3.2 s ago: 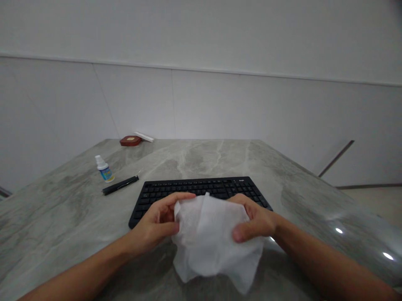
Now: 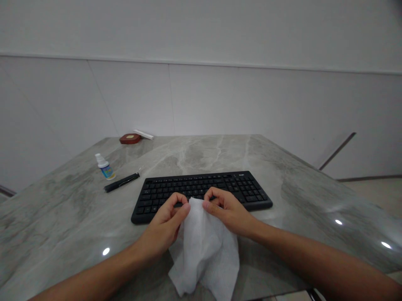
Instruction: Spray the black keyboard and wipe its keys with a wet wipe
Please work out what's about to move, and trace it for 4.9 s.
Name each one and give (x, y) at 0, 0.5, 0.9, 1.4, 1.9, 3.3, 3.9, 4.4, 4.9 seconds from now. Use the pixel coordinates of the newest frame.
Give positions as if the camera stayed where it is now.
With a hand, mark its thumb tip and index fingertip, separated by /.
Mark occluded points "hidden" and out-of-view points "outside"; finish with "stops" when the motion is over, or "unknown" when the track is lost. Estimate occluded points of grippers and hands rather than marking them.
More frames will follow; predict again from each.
white wet wipe: (203, 248) (202, 247) (198, 247) (203, 205) (205, 204) (201, 193) (204, 200) (207, 195) (207, 195)
left hand: (191, 203)/(187, 208) (192, 204)/(187, 207) (186, 202)/(183, 204) (170, 193)/(167, 193) (183, 192)/(180, 194) (174, 187)/(168, 180) (190, 219)/(190, 212) (192, 212)/(192, 215) (192, 219)/(194, 212)
right hand: (200, 205)/(207, 208) (202, 211)/(211, 217) (207, 234)/(211, 233) (222, 197)/(233, 205) (221, 188)/(226, 195) (222, 174)/(220, 180) (214, 183)/(213, 189) (221, 173)/(219, 179) (220, 172)/(223, 180)

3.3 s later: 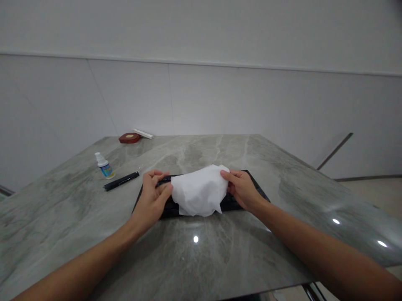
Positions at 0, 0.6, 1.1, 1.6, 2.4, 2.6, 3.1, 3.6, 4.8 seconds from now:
white wet wipe: (200, 191) (203, 198) (206, 193) (206, 193) (193, 201) (187, 216) (182, 239) (184, 245) (185, 214)
left hand: (173, 185)/(167, 178) (189, 217)/(189, 210) (191, 210)/(191, 213) (191, 216)/(193, 210) (176, 208)/(184, 205) (177, 202)/(177, 201) (181, 194)/(179, 197) (182, 204)/(174, 203) (171, 198)/(163, 194)
right hand: (220, 172)/(219, 178) (213, 182)/(212, 188) (219, 172)/(218, 178) (218, 171)/(221, 179) (201, 228)/(199, 210) (208, 216)/(208, 215) (211, 235)/(219, 236) (216, 229)/(221, 231) (220, 186)/(219, 198)

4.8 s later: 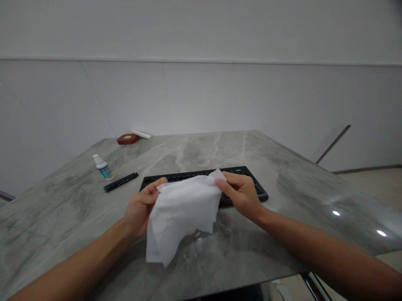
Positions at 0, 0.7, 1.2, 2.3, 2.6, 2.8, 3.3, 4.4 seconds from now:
white wet wipe: (183, 211) (191, 204) (200, 203) (202, 202) (200, 201) (202, 198) (202, 216) (200, 215)
left hand: (169, 196)/(161, 193) (174, 182)/(170, 180) (172, 183)/(172, 180) (174, 186)/(172, 189) (175, 184)/(173, 186) (185, 193)/(184, 186) (176, 217)/(178, 223) (172, 209)/(171, 217)
right hand: (217, 183)/(216, 194) (211, 184)/(209, 189) (218, 173)/(216, 180) (215, 175)/(220, 183) (217, 172)/(223, 179) (219, 169)/(224, 177) (213, 206)/(230, 209) (213, 205)/(222, 201)

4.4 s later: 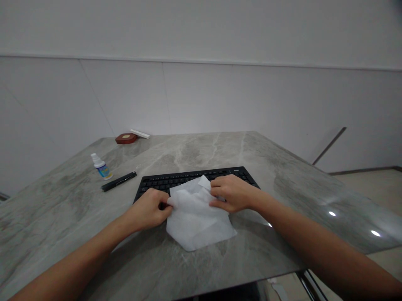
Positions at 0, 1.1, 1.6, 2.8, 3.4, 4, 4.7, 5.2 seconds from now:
white wet wipe: (198, 214) (201, 214) (203, 199) (203, 204) (204, 205) (203, 205) (201, 201) (203, 196)
left hand: (170, 208)/(169, 217) (173, 208)/(171, 216) (179, 194)/(181, 197) (178, 198)/(174, 206) (182, 204)/(173, 197) (186, 211)/(185, 189) (181, 196)/(179, 177) (174, 182)/(171, 186)
right hand: (211, 205)/(219, 201) (212, 196)/(214, 193) (216, 168)/(217, 173) (214, 178)/(213, 177) (215, 180)/(213, 178) (214, 179)/(216, 175) (217, 171)/(213, 172) (219, 168)/(218, 176)

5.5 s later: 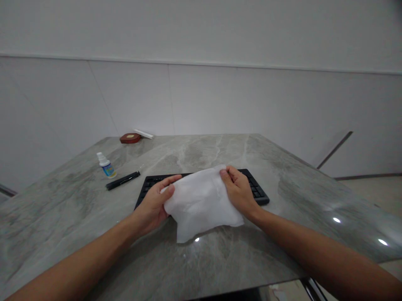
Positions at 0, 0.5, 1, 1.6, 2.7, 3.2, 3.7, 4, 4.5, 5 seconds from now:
white wet wipe: (201, 203) (207, 207) (198, 200) (194, 196) (193, 201) (180, 227) (193, 222) (197, 219) (194, 215) (193, 211)
left hand: (180, 187)/(181, 181) (186, 194)/(186, 183) (180, 194)/(181, 188) (181, 193)/(183, 187) (160, 200)/(158, 209) (168, 206)/(153, 226) (176, 194)/(171, 205) (190, 235)/(196, 196) (190, 202)/(189, 206) (186, 219)/(192, 196)
right hand: (222, 170)/(221, 179) (218, 172)/(218, 179) (214, 193)/(209, 188) (214, 186)/(210, 184) (228, 193)/(225, 202) (215, 218)/(222, 215) (204, 226)/(207, 226) (202, 215)/(200, 218) (201, 201)/(199, 201) (202, 195)/(210, 199)

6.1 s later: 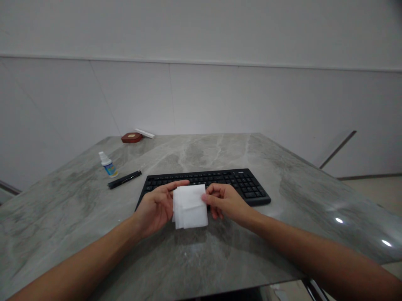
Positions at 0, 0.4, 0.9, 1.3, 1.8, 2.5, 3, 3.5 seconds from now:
white wet wipe: (190, 207) (193, 215) (190, 217) (186, 225) (194, 208) (197, 214) (197, 210) (208, 189)
left hand: (175, 207)/(189, 183) (190, 197)/(193, 192) (191, 196)/(188, 202) (191, 198)/(186, 212) (196, 205)/(193, 199) (194, 212)/(195, 210) (197, 208)/(195, 208) (177, 186)/(172, 194)
right hand: (200, 196)/(206, 201) (197, 217)/(201, 197) (194, 216)/(202, 217) (195, 211)/(204, 222) (198, 208)/(201, 217) (199, 213)/(199, 206) (196, 214)/(197, 209) (211, 189)/(212, 189)

